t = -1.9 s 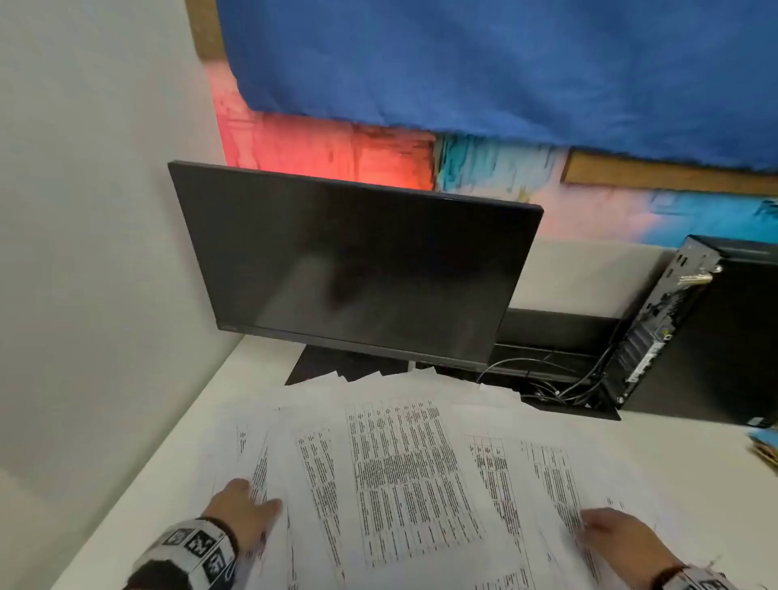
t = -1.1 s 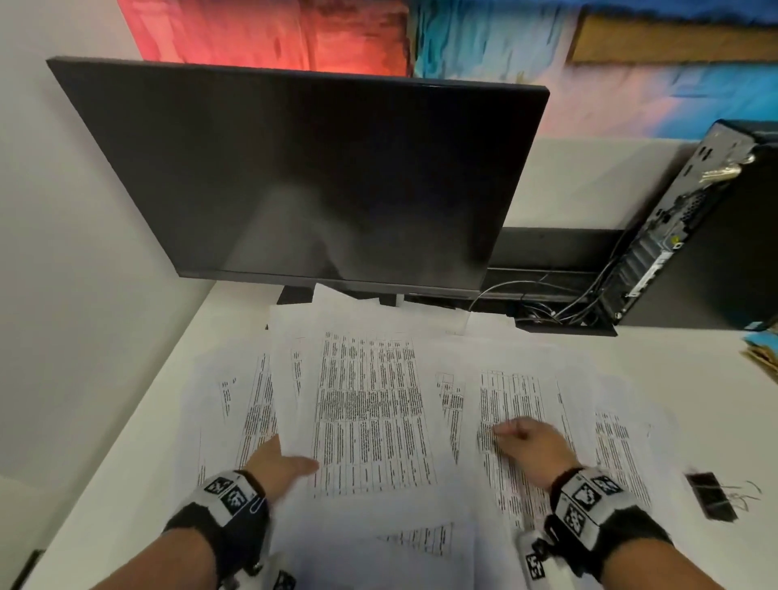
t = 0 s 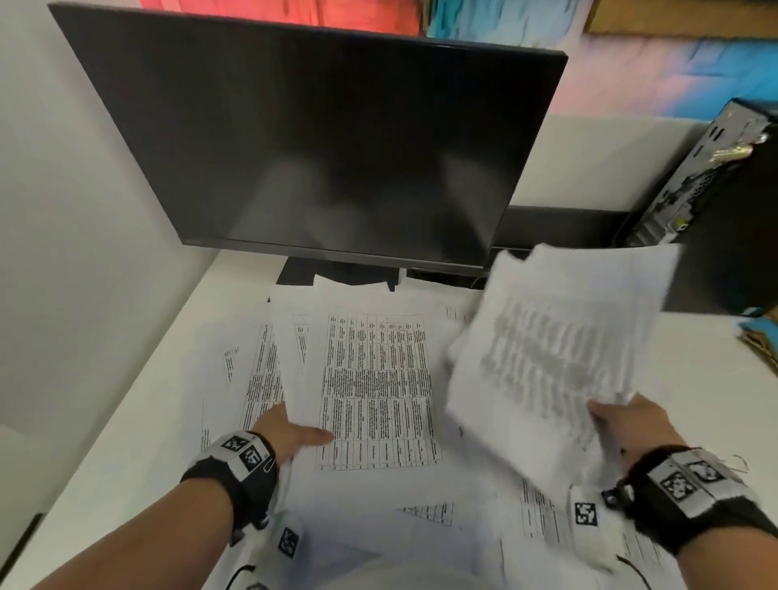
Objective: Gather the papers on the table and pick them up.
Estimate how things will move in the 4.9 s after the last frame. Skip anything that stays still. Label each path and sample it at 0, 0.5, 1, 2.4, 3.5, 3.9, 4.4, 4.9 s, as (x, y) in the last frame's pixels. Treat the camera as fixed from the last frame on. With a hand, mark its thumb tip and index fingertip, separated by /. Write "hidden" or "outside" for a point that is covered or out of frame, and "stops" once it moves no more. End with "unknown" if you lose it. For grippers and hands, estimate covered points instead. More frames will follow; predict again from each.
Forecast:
stack of printed white papers: (407, 401) (404, 429) (419, 433) (409, 426) (406, 408) (402, 416) (409, 419) (409, 415)
left hand: (343, 440)/(317, 416) (343, 432)/(295, 409) (336, 431)/(280, 405) (334, 394)/(297, 404) (314, 419)/(287, 395) (269, 418)/(245, 397) (327, 431)/(331, 409) (303, 419)/(284, 432)
right hand: (589, 402)/(597, 408) (559, 432)/(599, 424) (540, 460)/(600, 469) (510, 423)/(524, 405) (479, 417)/(498, 414) (468, 427)/(497, 415) (468, 430)/(497, 427) (473, 429)/(507, 424)

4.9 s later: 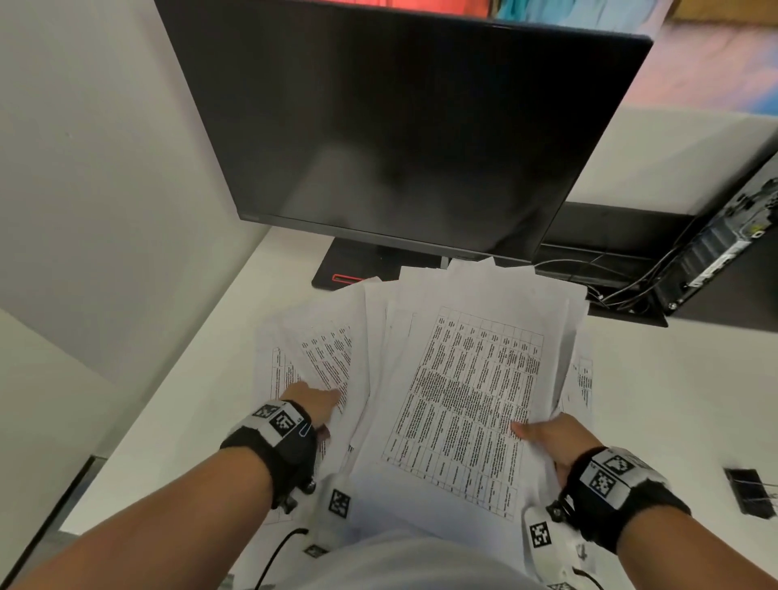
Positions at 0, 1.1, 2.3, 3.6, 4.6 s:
stack of printed white papers: (444, 401) (449, 410) (438, 410) (450, 416) (418, 408)
left hand: (342, 393)/(323, 404) (321, 420)/(295, 379) (376, 401)/(334, 408) (362, 392)/(316, 400) (368, 404)/(323, 392)
right hand: (508, 422)/(542, 423) (526, 433)/(565, 431) (531, 414)/(575, 417) (536, 460)/(551, 452) (527, 418)/(535, 417)

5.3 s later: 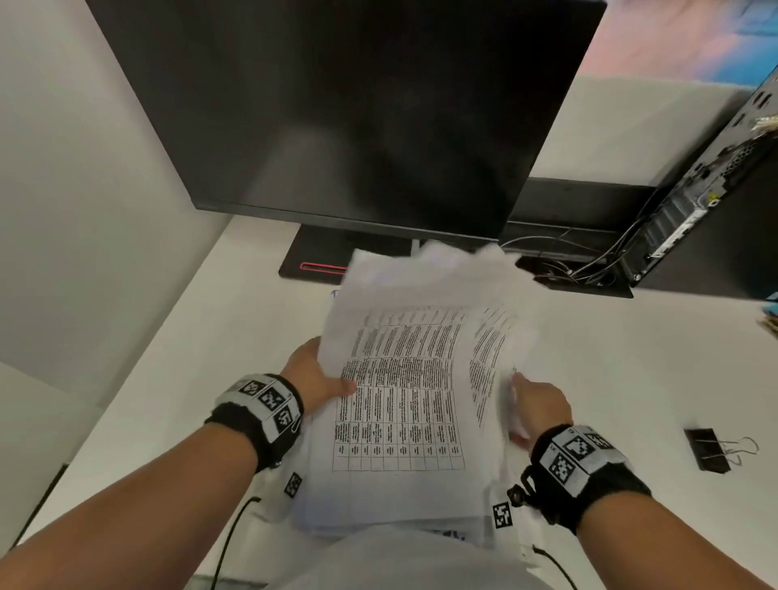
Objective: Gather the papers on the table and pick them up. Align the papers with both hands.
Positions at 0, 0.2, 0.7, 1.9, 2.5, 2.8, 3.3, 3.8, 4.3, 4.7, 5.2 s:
stack of printed white papers: (416, 389) (425, 386) (429, 388) (486, 230) (485, 250) (472, 286) (473, 289) (494, 278) (478, 309) (476, 309) (472, 315)
left hand: (359, 387)/(334, 353) (375, 386)/(346, 343) (380, 384)/(361, 364) (392, 299)/(379, 260) (391, 258)/(378, 222) (406, 283)/(386, 236) (392, 263)/(379, 219) (441, 257)/(421, 167) (403, 171)/(386, 130) (339, 158)/(342, 161) (417, 313)/(399, 266)
right hand: (508, 373)/(502, 398) (483, 397)/(506, 407) (465, 410)/(492, 401) (524, 308)/(546, 277) (555, 274)/(572, 241) (545, 286)/(551, 244) (549, 294)/(572, 263) (562, 266)/(599, 236) (547, 325)/(558, 276) (548, 308)/(560, 283) (575, 336)/(559, 272)

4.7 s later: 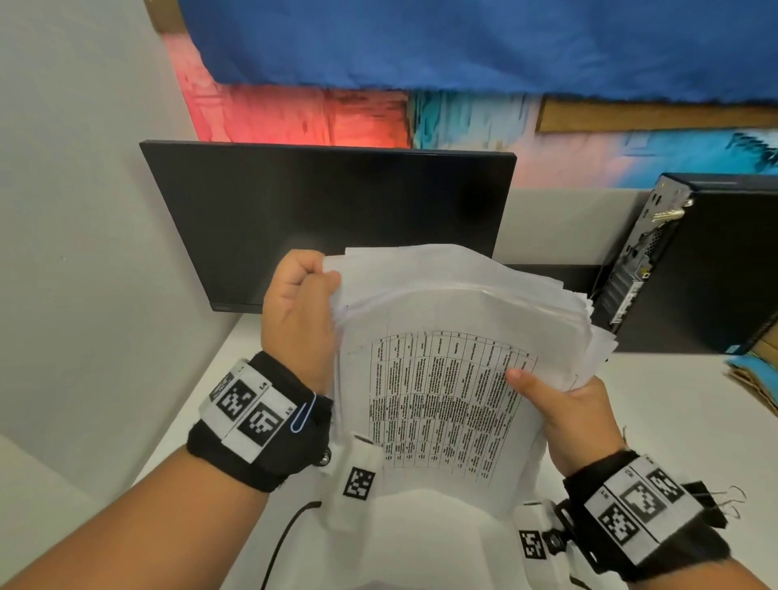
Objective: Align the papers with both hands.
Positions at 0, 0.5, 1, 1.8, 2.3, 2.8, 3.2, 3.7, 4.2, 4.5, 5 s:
stack of printed white papers: (447, 375) (446, 380) (456, 382) (456, 370) (456, 363) (464, 377) (465, 359) (451, 335) (446, 355) stops
left hand: (339, 275)/(341, 278) (404, 382)/(387, 346) (389, 324)/(374, 285) (400, 361)/(380, 312) (416, 344)/(406, 309) (409, 324)/(366, 258) (407, 346)/(395, 314) (383, 334)/(379, 324) (420, 356)/(380, 276) (411, 332)/(396, 295) (395, 308)/(355, 284)
right hand: (507, 371)/(514, 350) (519, 388)/(509, 342) (531, 355)/(538, 309) (536, 327)/(577, 278) (543, 290)/(544, 291) (530, 326)/(572, 281) (563, 293)/(583, 265) (493, 361)/(504, 335) (512, 319)/(570, 268) (520, 294)/(515, 265) (515, 320)/(527, 300)

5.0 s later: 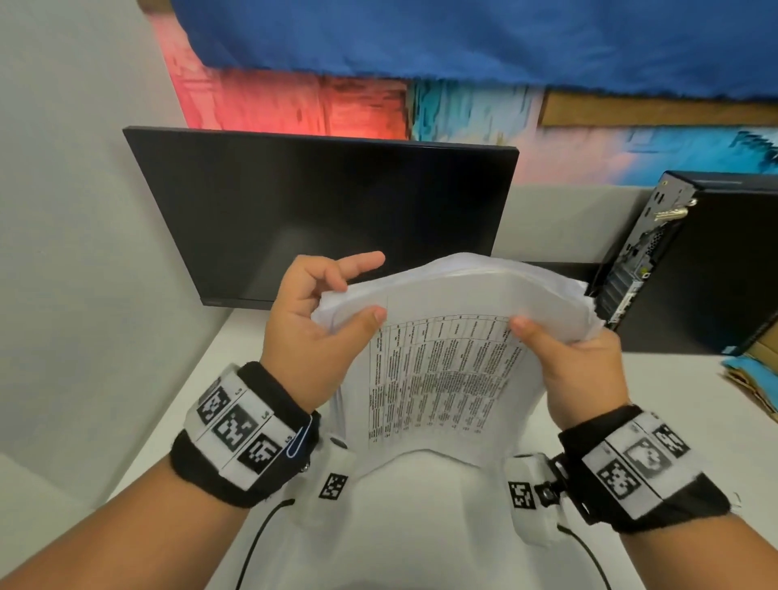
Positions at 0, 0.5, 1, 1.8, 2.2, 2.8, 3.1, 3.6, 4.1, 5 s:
stack of printed white papers: (444, 359) (451, 368) (448, 375) (445, 372) (442, 404) (450, 378) (457, 378) (451, 383) (458, 394) (456, 392)
left hand: (391, 311)/(349, 285) (397, 347)/(381, 314) (393, 342)/(371, 321) (379, 340)/(364, 363) (376, 374)/(356, 355) (354, 385)/(348, 366) (355, 372)/(336, 333) (350, 371)/(345, 358) (336, 343)/(345, 340) (367, 357)/(348, 338)
right hand: (514, 323)/(528, 302) (529, 344)/(543, 311) (535, 302)/(532, 278) (559, 304)/(582, 271) (519, 364)/(516, 350) (537, 405)/(541, 393) (546, 389)/(564, 360) (539, 388)/(548, 372) (589, 368)/(571, 365) (537, 395)/(557, 362)

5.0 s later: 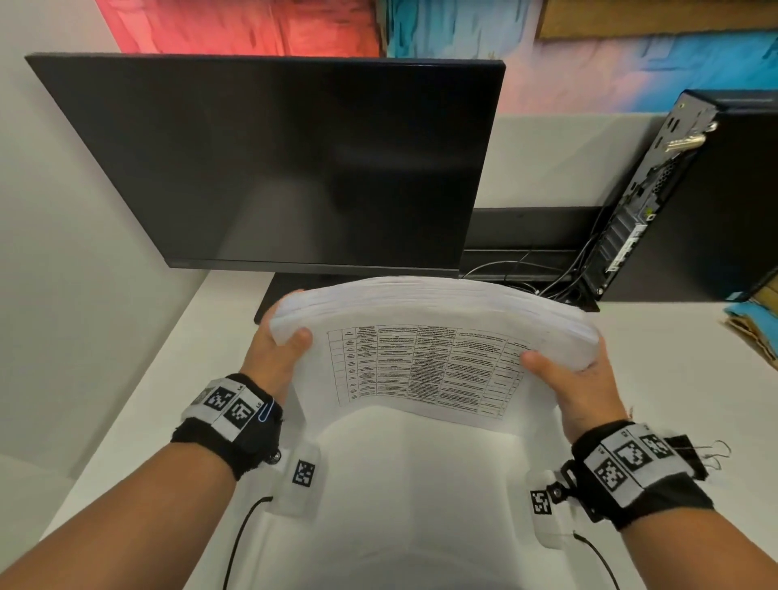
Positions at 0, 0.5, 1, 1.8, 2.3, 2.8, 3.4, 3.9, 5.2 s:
stack of printed white papers: (432, 353) (441, 381) (439, 364) (452, 379) (459, 377) (467, 377) (485, 289) (472, 342) (478, 337)
left hand: (332, 318)/(316, 298) (312, 315)/(317, 310) (342, 340)/(329, 316) (352, 365)/(328, 342) (311, 334)/(328, 337) (432, 342)/(429, 316) (402, 301)/(399, 295) (400, 328)/(383, 263) (391, 241)/(403, 229)
right hand: (519, 353)/(545, 316) (580, 350)/(567, 342) (538, 349)/(555, 321) (551, 376)/(567, 366) (561, 353)/(578, 337) (530, 342)/(531, 339) (579, 290)/(584, 256) (544, 297)/(595, 253) (610, 222)/(572, 223)

